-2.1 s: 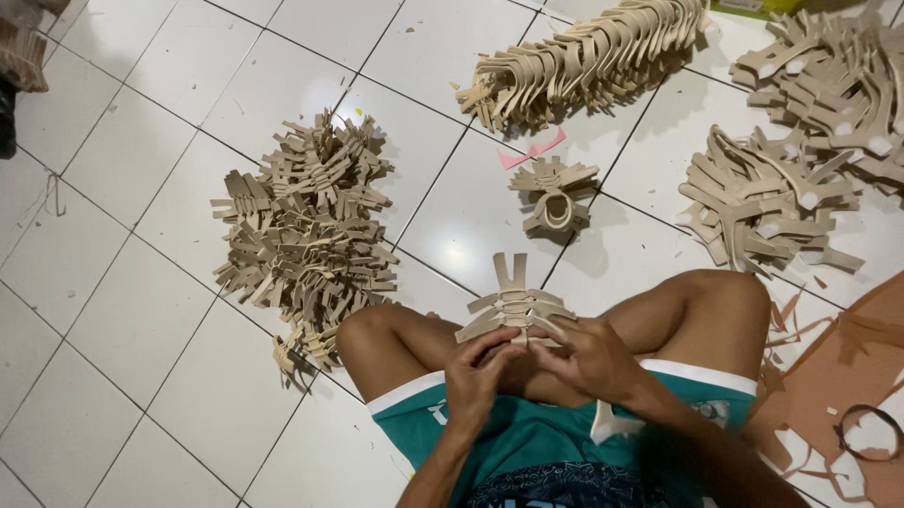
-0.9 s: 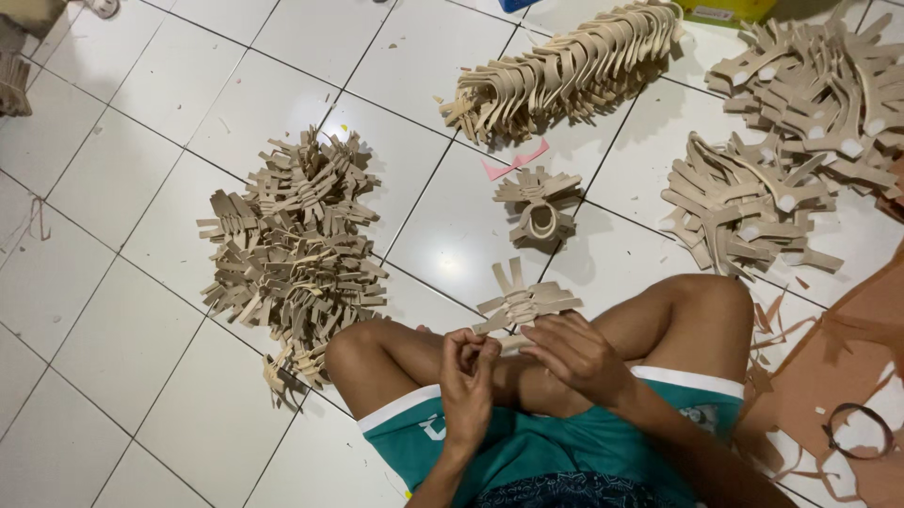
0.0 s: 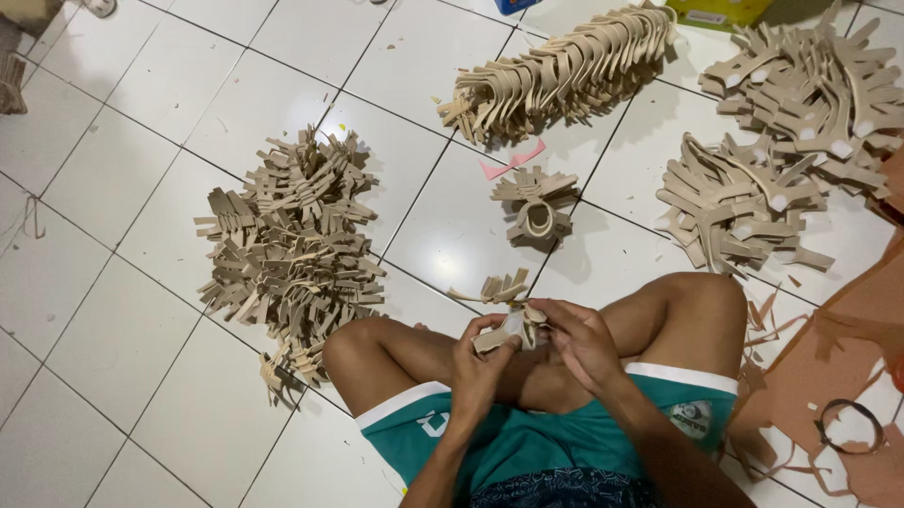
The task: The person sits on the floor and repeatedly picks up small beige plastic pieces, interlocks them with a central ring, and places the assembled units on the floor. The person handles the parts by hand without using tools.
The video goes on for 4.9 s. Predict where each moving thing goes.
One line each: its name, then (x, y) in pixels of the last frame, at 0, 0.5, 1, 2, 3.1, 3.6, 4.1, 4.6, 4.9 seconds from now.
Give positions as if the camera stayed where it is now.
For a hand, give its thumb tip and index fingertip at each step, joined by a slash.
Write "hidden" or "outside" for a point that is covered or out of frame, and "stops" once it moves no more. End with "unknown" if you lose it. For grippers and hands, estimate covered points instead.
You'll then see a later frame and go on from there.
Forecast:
beige woven sandal upper: (508, 299) (504, 293) (514, 309) (546, 184) stops
beige woven sandal upper: hidden hidden hidden hidden hidden (223, 427) (269, 376) (288, 357) (473, 348)
beige Y-shaped strap: hidden hidden hidden hidden (663, 308) (520, 387) (545, 392) (531, 377) (558, 408)
left hand: (514, 339)/(509, 327) (519, 332)/(525, 328) (519, 344)/(524, 333) (509, 342)/(517, 331) (572, 300)/(568, 291) (484, 372)/(473, 345) (260, 356)/(230, 349) (283, 364)/(233, 361) (480, 347)/(483, 335)
right hand: (550, 310)/(533, 304) (536, 322)/(539, 302) (550, 353)/(549, 327) (679, 150)/(695, 135) (670, 333)/(725, 309) (499, 384)/(490, 364) (504, 354)/(500, 329) (488, 335)/(486, 312) (500, 354)/(500, 331)

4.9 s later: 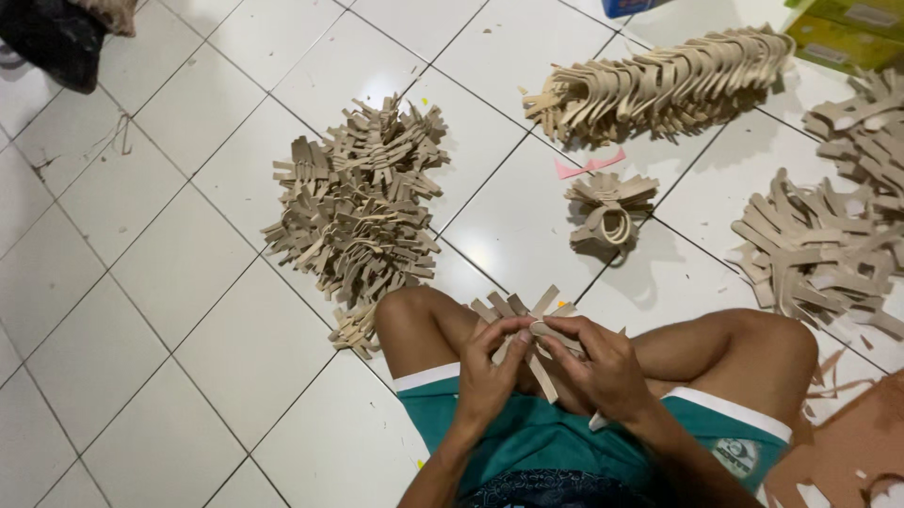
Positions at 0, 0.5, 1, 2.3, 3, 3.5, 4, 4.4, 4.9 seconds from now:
beige woven sandal upper: (528, 325) (557, 323) (537, 288) (575, 326) (571, 331) (559, 315) (590, 313) (571, 296) (570, 280)
beige Y-shaped strap: (596, 412) (602, 411) (621, 434) (627, 433) (612, 418) (590, 395) (602, 353) (590, 401) (556, 343)
left hand: (527, 332)/(531, 322) (542, 340)/(542, 315) (555, 328)/(553, 308) (584, 364)/(582, 341) (589, 361)/(588, 348) (578, 352)/(577, 341) (572, 354)/(560, 334) (614, 390)/(630, 372) (595, 345)/(591, 334)
right hand: (545, 344)/(549, 321) (591, 329)/(587, 312) (604, 334)/(596, 324) (583, 394)/(588, 362) (607, 379)/(601, 360) (602, 367)/(596, 342) (621, 339)/(624, 322) (630, 310)/(624, 315) (632, 314)/(612, 307)

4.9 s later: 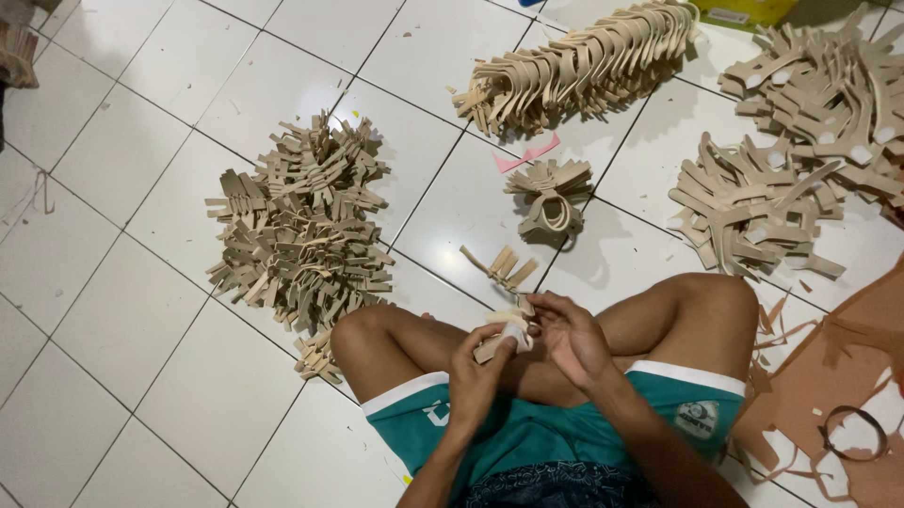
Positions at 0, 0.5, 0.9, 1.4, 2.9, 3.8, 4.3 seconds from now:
beige woven sandal upper: (503, 275) (506, 282) (510, 313) (544, 183) (558, 180) stops
beige Y-shaped strap: (506, 336) (518, 335) (524, 361) (541, 215) (562, 216) stops
beige woven sandal upper: hidden hidden hidden hidden hidden (269, 306) (296, 301)
beige Y-shaped strap: hidden hidden hidden hidden (598, 345) (491, 383) (520, 349)
left hand: (512, 340)/(510, 329) (507, 331)/(513, 325) (512, 333)/(527, 327) (481, 323)/(498, 316) (561, 349)/(559, 344) (286, 292)/(289, 296) (302, 301)/(296, 308)
right hand: (547, 302)/(530, 299) (528, 330)/(523, 317) (542, 338)/(533, 321) (549, 198)/(552, 179) (596, 363)/(596, 335) (479, 350)/(477, 338) (514, 341)/(509, 332)

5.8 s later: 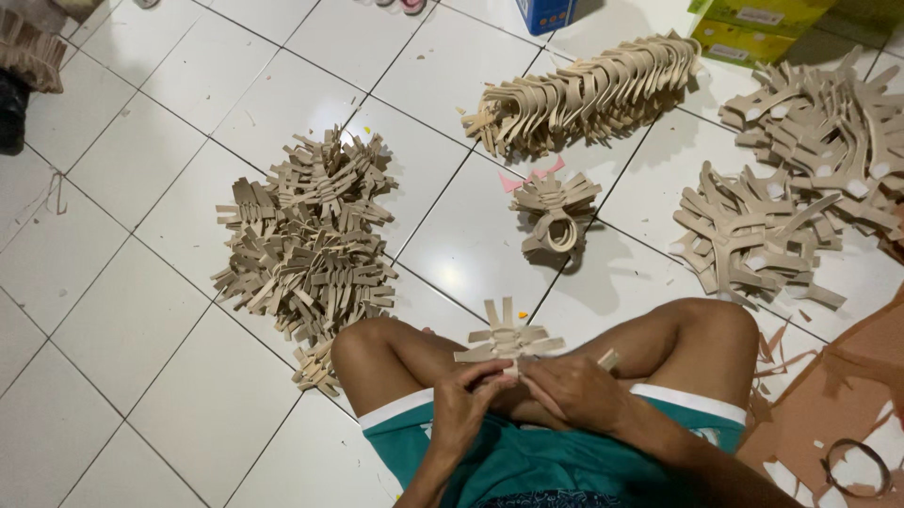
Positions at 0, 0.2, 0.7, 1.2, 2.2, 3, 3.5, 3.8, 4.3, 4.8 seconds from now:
beige woven sandal upper: (507, 339) (517, 365) (514, 365) (521, 361) (510, 369) (517, 328) (516, 340) (537, 318) (529, 322) (530, 293)
beige Y-shaped strap: (565, 367) (566, 377) (549, 386) (539, 392) (554, 401) (583, 344) (576, 357) (584, 396) (559, 395) (524, 354)
left hand: (507, 379)/(507, 363) (511, 400)/(514, 385) (511, 403)/(510, 388) (512, 400)/(513, 384) (522, 398)/(519, 385) (515, 364)/(515, 356) (517, 369)/(524, 368) (527, 361)/(529, 342) (559, 387)/(576, 365) (541, 352)/(535, 342)
right hand: (527, 388)/(522, 366) (530, 410)/(531, 390) (528, 407)/(534, 396) (535, 409)/(543, 401) (531, 408)/(522, 384) (540, 369)/(529, 340) (539, 378)/(531, 350) (574, 332)/(569, 319) (566, 331)/(553, 330) (579, 315)/(557, 312)

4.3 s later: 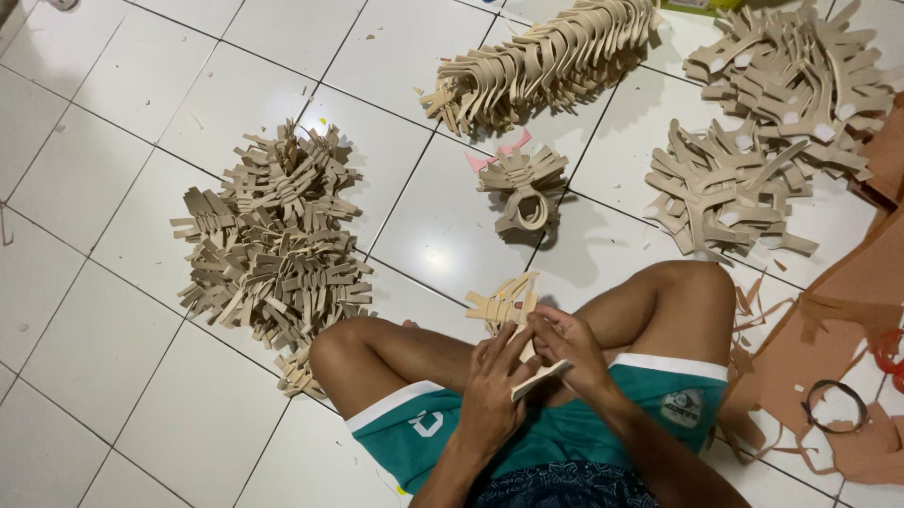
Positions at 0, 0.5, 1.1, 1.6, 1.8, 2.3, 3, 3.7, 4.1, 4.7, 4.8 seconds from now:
beige woven sandal upper: (506, 305) (504, 276) (486, 293) (523, 211) (516, 169) (524, 170) stops
beige Y-shaped strap: (540, 375) (502, 338) (516, 335) (530, 266) (515, 211) (529, 208) stops
beige woven sandal upper: hidden hidden hidden hidden hidden hidden hidden hidden (255, 297) (313, 290) (355, 283)
beige Y-shaped strap: hidden hidden hidden hidden hidden hidden (645, 273) (490, 405) (488, 387) (522, 386) (527, 406)
left hand: (528, 378)/(542, 354) (507, 344)/(502, 334) (502, 339)/(511, 331) (468, 342)/(484, 325) (478, 347)/(489, 329) (499, 342)/(506, 324) (592, 295)/(581, 274) (399, 314)/(395, 307) (258, 284)/(252, 273) (312, 306)/(305, 312) (358, 316)/(347, 314)
right hand: (533, 319)/(521, 318) (543, 301)/(523, 300) (527, 326)/(526, 310) (544, 262)/(543, 248) (522, 197)/(525, 181) (649, 157)/(665, 139) (639, 294)/(629, 256) (470, 341)/(469, 327) (474, 340)/(466, 321) (522, 312)/(523, 303) (517, 315)/(514, 310)

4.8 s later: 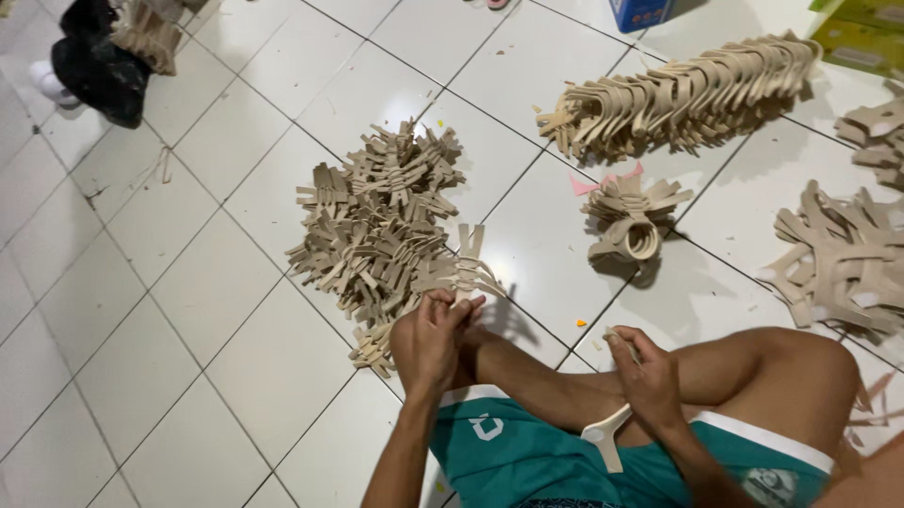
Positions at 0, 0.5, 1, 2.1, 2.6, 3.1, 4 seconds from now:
beige woven sandal upper: (466, 271) (564, 333) (553, 332) (583, 373) (579, 372) (598, 332) (603, 336)
beige Y-shaped strap: (605, 430) (619, 460) (630, 474) (647, 468) (649, 464) (614, 443) (598, 438)
left hand: (463, 302)/(452, 298) (551, 359)/(554, 346) (546, 357)/(544, 351) (563, 372)/(567, 362) (565, 360)/(568, 351) (596, 365)/(581, 333) (592, 350)/(593, 350)
right hand: (612, 339)/(608, 333) (599, 375)/(587, 362) (597, 383)/(587, 375) (600, 367)/(589, 366) (591, 372)/(590, 370) (620, 347)/(619, 343) (610, 340)/(603, 346)

